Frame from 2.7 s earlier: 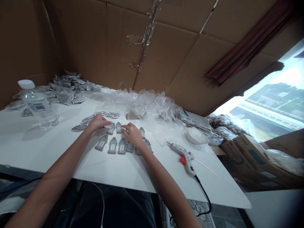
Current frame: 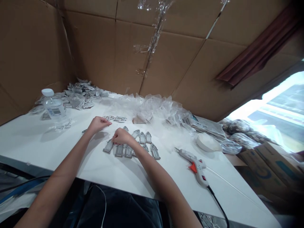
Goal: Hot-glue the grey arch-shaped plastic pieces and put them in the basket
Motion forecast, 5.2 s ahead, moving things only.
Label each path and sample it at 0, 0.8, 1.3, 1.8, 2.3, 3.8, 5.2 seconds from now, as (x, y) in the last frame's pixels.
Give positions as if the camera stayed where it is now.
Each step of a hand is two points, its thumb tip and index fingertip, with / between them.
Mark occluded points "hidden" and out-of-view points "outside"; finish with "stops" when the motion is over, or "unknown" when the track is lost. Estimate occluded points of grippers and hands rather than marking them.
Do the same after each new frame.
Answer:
left hand: (114, 124)/(109, 125) (114, 126)/(110, 127) (118, 126)/(113, 129) (125, 129)/(119, 135) (125, 132)/(118, 136) (126, 132)/(119, 137) (131, 138)/(124, 142)
right hand: (114, 143)/(114, 144) (112, 142)/(115, 144) (123, 147)/(128, 145) (122, 137)/(123, 138) (134, 141)/(134, 144) (138, 148)/(139, 157) (151, 153)/(154, 156)

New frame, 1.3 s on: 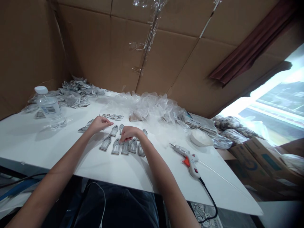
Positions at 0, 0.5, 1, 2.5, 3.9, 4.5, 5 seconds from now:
left hand: (115, 124)/(110, 126) (121, 126)/(116, 132) (122, 129)/(115, 133) (123, 129)/(116, 134) (128, 135)/(120, 139) (128, 136)/(120, 140) (129, 135)/(123, 140)
right hand: (120, 143)/(125, 141) (119, 134)/(120, 135) (130, 138)/(131, 141) (135, 144)/(136, 153) (147, 148)/(150, 151) (149, 146)/(156, 147) (126, 142)/(128, 146)

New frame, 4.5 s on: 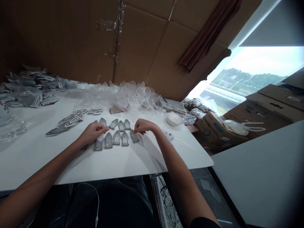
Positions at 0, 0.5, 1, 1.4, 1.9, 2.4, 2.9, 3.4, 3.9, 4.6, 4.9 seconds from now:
white hot glue gun with red trigger: (168, 136) (168, 136) (168, 136) (168, 136) (168, 136) (167, 135) (168, 137) (171, 137) (174, 133) (160, 123) (154, 118)
left hand: (110, 128)/(101, 135) (110, 128)/(105, 133) (112, 128)/(110, 129) (107, 123)/(109, 124) (107, 125)/(109, 127) (99, 119)/(99, 121) (102, 120)/(101, 121) (142, 126)/(144, 128) (147, 117)/(148, 116) (135, 150)/(140, 144) (136, 153)/(139, 144)
right hand: (133, 134)/(139, 134) (107, 135)/(111, 139) (105, 136)/(106, 140) (169, 106)/(167, 105) (178, 116)/(178, 114) (165, 137)/(171, 136) (167, 138)/(172, 136) (168, 139)/(173, 137) (171, 139)/(175, 143) unknown

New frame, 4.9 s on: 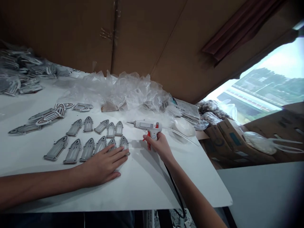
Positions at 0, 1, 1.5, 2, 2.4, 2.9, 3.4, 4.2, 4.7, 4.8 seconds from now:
white hot glue gun with red trigger: (151, 129) (150, 135) (148, 138) (148, 138) (148, 138) (148, 139) (148, 139) (148, 138) (149, 135) (149, 135)
right hand: (143, 135)/(147, 138) (143, 145)/(148, 145) (143, 147)/(149, 147) (147, 149)/(154, 152) (147, 149)/(152, 150) (148, 149)/(154, 152) (147, 149)/(154, 152) (147, 148)/(154, 152) (144, 145)/(151, 149) (144, 146)/(152, 151)

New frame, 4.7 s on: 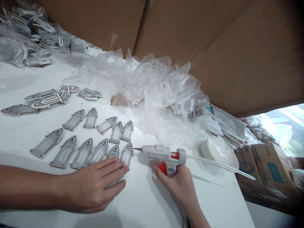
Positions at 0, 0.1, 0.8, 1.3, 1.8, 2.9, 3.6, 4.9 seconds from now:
white hot glue gun with red trigger: (167, 155) (167, 155) (168, 153) (163, 158) (159, 162) (159, 162) (161, 162) (168, 152)
left hand: (113, 193)/(125, 181) (113, 193)/(124, 182) (112, 192)/(123, 181) (109, 186)/(118, 182) (110, 184)/(115, 181) stops
right hand: (156, 164)/(164, 173) (155, 165)/(164, 174) (157, 165)/(166, 169) (156, 171)/(167, 178) (158, 174)/(160, 172) (159, 176)/(165, 177) (159, 176)/(171, 181) (162, 169)/(168, 166)

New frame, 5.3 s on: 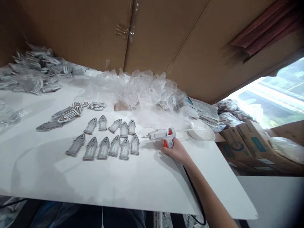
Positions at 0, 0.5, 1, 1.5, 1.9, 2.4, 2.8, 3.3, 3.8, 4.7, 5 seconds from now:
white hot glue gun with red trigger: (164, 135) (155, 133) (157, 136) (156, 137) (156, 137) (155, 138) (155, 140) stops
right hand: (164, 148)/(167, 146) (152, 145)/(155, 143) (154, 146)/(161, 146) (154, 147)/(160, 145) (154, 147)/(160, 146) (152, 147)/(160, 147) (152, 147)/(160, 149) (150, 148)/(159, 151) (151, 147)/(159, 150) stops

